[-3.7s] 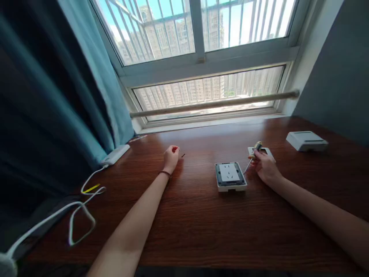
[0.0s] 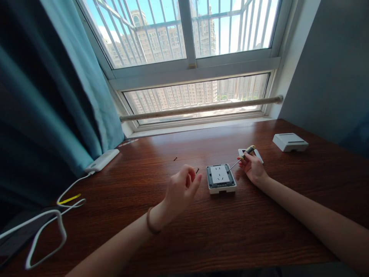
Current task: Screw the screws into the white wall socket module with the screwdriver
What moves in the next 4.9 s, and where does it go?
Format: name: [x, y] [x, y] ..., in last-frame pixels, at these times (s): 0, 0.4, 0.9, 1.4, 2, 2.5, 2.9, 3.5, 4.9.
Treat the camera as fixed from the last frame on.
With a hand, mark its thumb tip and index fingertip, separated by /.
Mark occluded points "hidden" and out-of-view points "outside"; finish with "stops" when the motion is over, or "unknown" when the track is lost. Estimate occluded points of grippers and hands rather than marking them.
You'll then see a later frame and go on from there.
yellow and black screwdriver: [246, 154] [245, 151] [229, 134] [228, 137] [226, 138] [221, 144] [217, 147] [216, 148] [212, 151]
small dark screw: [197, 171] [200, 167] [204, 163] [207, 166] [207, 167] [210, 170] [211, 171] [211, 172] [211, 175]
left hand: [196, 174]/[193, 172] [198, 170]/[195, 170] [204, 162]/[203, 162] [208, 168]/[204, 161] [209, 168]/[205, 163] [212, 172]/[213, 172] [212, 172]/[213, 170] [212, 173]/[214, 171] [212, 189]/[212, 165]
right hand: [243, 153]/[246, 154] [244, 149]/[246, 150] [231, 132]/[231, 131] [227, 140]/[229, 135] [225, 143]/[226, 136] [223, 151]/[228, 122] [221, 155]/[221, 130] [220, 156]/[220, 131] [215, 157]/[212, 136]

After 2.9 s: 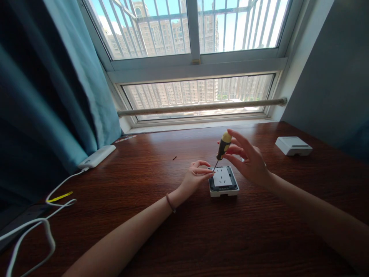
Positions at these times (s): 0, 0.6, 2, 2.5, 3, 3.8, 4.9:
yellow and black screwdriver: [223, 148] [221, 149] [216, 152] [218, 150] [217, 151] [218, 151] [240, 172]
left hand: [213, 174]/[215, 172] [214, 175]/[215, 173] [213, 192]/[214, 166] [214, 193]/[214, 167] [214, 193]/[215, 166] [223, 194]/[217, 166] [220, 196]/[214, 167]
right hand: [226, 157]/[228, 131] [225, 158]/[226, 132] [220, 159]/[217, 137] [215, 148]/[217, 134] [222, 147]/[211, 132] [220, 147]/[212, 136] [234, 192]/[226, 168]

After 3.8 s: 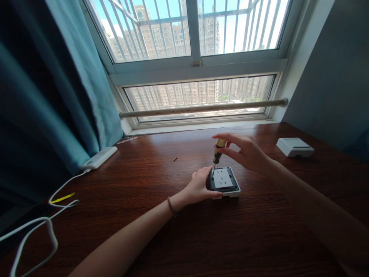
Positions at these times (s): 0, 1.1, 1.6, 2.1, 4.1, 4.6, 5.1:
yellow and black screwdriver: [218, 153] [241, 174] [246, 161] [231, 154] [225, 158] stops
right hand: [220, 149]/[213, 138] [235, 194]/[227, 170] [235, 168]/[234, 154] [239, 129]/[232, 138] [224, 148]/[226, 147] [224, 148]/[227, 148] [220, 150]/[223, 146]

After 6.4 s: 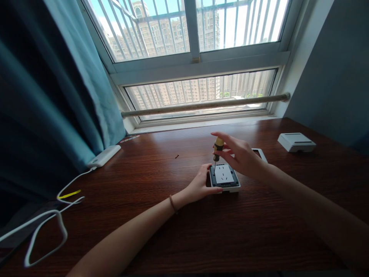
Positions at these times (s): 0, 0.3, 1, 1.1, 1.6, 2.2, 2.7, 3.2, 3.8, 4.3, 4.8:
right hand: [219, 152]/[212, 136] [220, 151]/[214, 135] [220, 150]/[214, 134] [220, 150]/[214, 134] [216, 154]/[212, 138] [218, 152]/[212, 133] [219, 150]/[212, 132] [221, 146]/[212, 132] [226, 140]/[215, 132] [223, 140]/[219, 132] [221, 142]/[221, 133]

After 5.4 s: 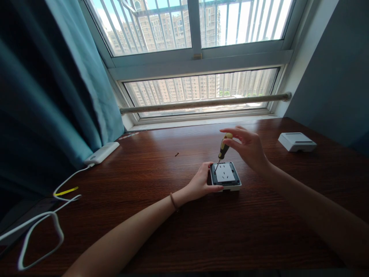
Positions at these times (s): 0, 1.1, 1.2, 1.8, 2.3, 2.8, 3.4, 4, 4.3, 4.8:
yellow and black screwdriver: [224, 149] [222, 151] [221, 150] [214, 146] [213, 146] [210, 148] [207, 149] [207, 146] stops
left hand: [222, 189]/[215, 163] [222, 190]/[215, 162] [221, 186]/[212, 155] [220, 151]/[215, 141] [216, 151]/[214, 133] [218, 154]/[211, 132] [217, 155]/[213, 135] [214, 150]/[207, 129] [213, 147]/[209, 133] [216, 151]/[211, 140]
right hand: [223, 140]/[222, 132] [219, 145]/[226, 142] [218, 145]/[226, 143] [221, 172]/[218, 149] [226, 185]/[219, 162] stops

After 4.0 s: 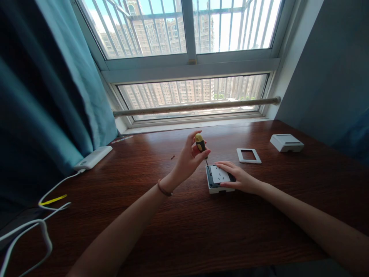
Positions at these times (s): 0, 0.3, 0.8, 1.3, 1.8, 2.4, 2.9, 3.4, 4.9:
yellow and black screwdriver: [202, 148] [203, 148] [205, 148] [206, 150] [208, 150] [209, 148] [210, 151] [207, 149] [207, 149]
left hand: [209, 152]/[202, 133] [208, 149]/[204, 136] [211, 153]/[207, 142] [213, 157]/[209, 147] [213, 156]/[212, 148] [214, 157]/[212, 147] [215, 162]/[213, 149] [213, 157]/[213, 149] [212, 155]/[214, 149]

